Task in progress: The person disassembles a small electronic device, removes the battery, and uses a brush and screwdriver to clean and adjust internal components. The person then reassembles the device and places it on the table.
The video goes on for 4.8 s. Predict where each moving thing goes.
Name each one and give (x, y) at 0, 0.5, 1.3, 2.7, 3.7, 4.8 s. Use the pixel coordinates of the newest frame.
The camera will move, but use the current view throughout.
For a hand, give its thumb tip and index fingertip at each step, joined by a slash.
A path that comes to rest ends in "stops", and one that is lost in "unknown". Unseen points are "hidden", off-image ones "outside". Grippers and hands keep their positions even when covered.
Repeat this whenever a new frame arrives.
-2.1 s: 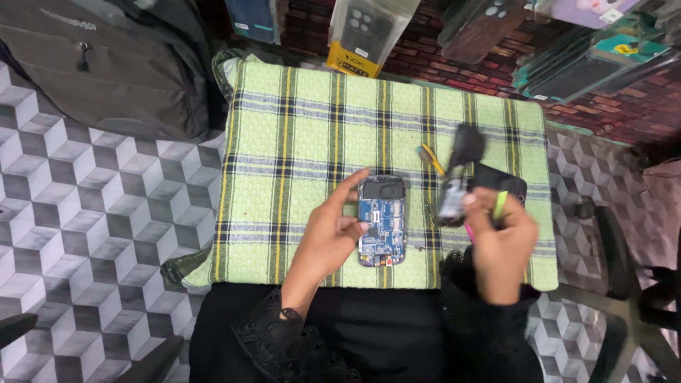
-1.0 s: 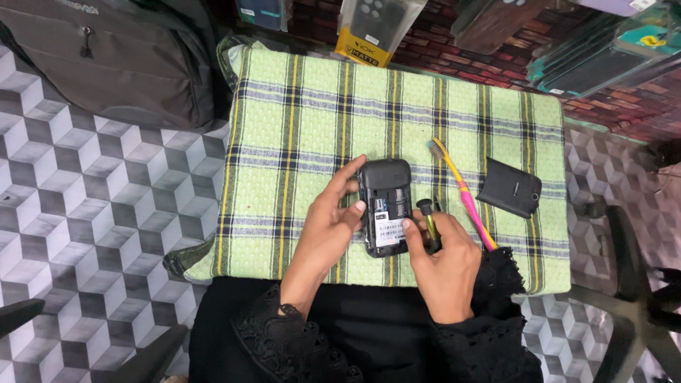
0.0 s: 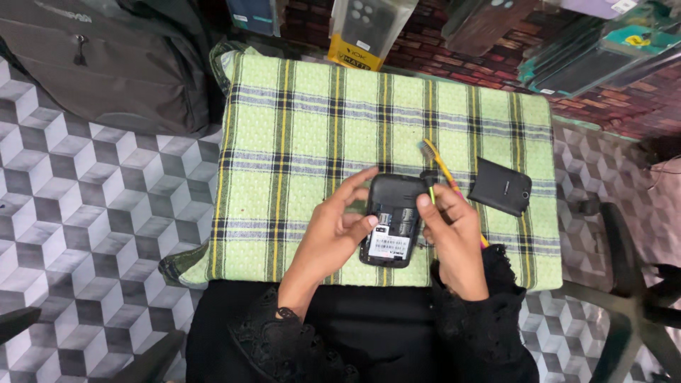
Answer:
small phone body with blue circuit board: (392, 221) (393, 223) (408, 223) (393, 175) (395, 172) (405, 171)
black inner phone housing with white label: (392, 220) (393, 221) (408, 222) (393, 174) (395, 171) (405, 170)
green and black screwdriver: (432, 196) (434, 196) (448, 194) (442, 202) (435, 201) (435, 201)
left hand: (377, 222)/(378, 169) (379, 222)/(381, 176) (406, 209)/(397, 192) (398, 217)/(392, 189) (394, 225)/(395, 199) (384, 211)/(385, 183)
right hand: (422, 196)/(418, 188) (420, 197)/(415, 193) (433, 196)/(427, 193) (419, 209)/(416, 201) (405, 213)/(408, 202) (409, 214)/(410, 195)

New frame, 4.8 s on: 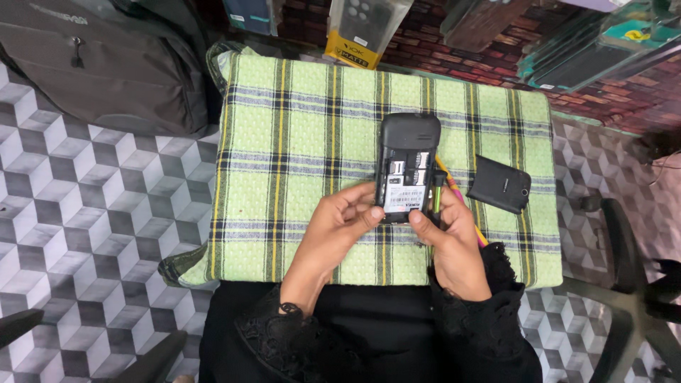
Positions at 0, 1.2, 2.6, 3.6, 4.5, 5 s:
small phone body with blue circuit board: (406, 169) (408, 184) (410, 209) (393, 216) stops
black inner phone housing with white label: (406, 168) (408, 182) (410, 208) (393, 215) stops
green and black screwdriver: (436, 199) (384, 196) (435, 185) (451, 189) (441, 189) (440, 192)
left hand: (385, 210)/(387, 181) (407, 217)/(416, 207) (402, 209)/(403, 202) (360, 197)/(357, 193) (349, 205)/(346, 193) (364, 208)/(365, 186)
right hand: (411, 213)/(411, 193) (366, 205)/(410, 185) (427, 187)/(494, 165) (448, 187)/(516, 163) (435, 190)/(498, 163) (435, 192)/(501, 167)

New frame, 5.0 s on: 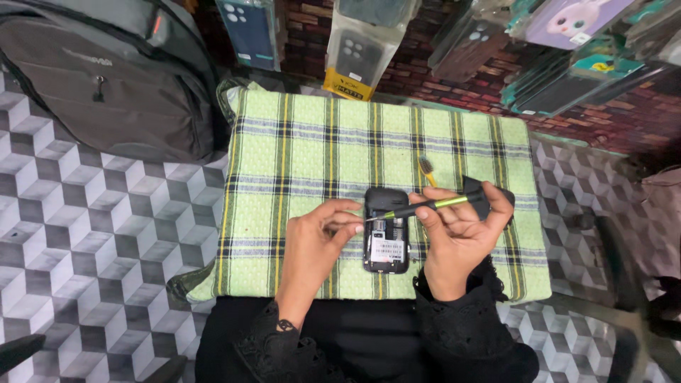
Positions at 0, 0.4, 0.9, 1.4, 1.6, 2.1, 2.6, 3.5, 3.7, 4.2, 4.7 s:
green and black screwdriver: (427, 207) (428, 208) (427, 209) (428, 211) (422, 211) (427, 213) (427, 214) (435, 217) (417, 238) (406, 250) (405, 251)
left hand: (358, 224)/(359, 204) (362, 225)/(360, 201) (363, 228)/(363, 202) (364, 229)/(366, 202) (366, 231)/(369, 204) (365, 229)/(366, 199) (367, 234)/(367, 203) (336, 197)/(340, 187) stops
right hand: (421, 208)/(480, 183) (422, 209)/(478, 184) (418, 212)/(477, 188) (419, 215)/(476, 189) (408, 223)/(465, 187) (412, 223)/(474, 190) (412, 224)/(473, 191) (418, 230)/(480, 195) (409, 250)/(458, 219) (396, 260)/(432, 241) (396, 261)/(428, 241)

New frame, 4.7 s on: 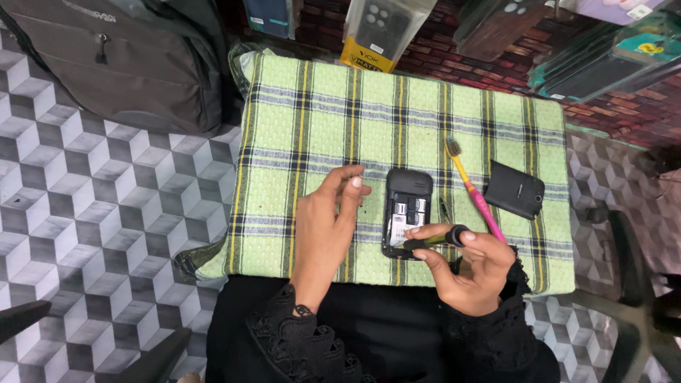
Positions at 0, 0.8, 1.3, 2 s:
right hand: (419, 250)/(460, 232) (413, 259)/(453, 240) (409, 255)/(447, 227) (405, 258)/(442, 233)

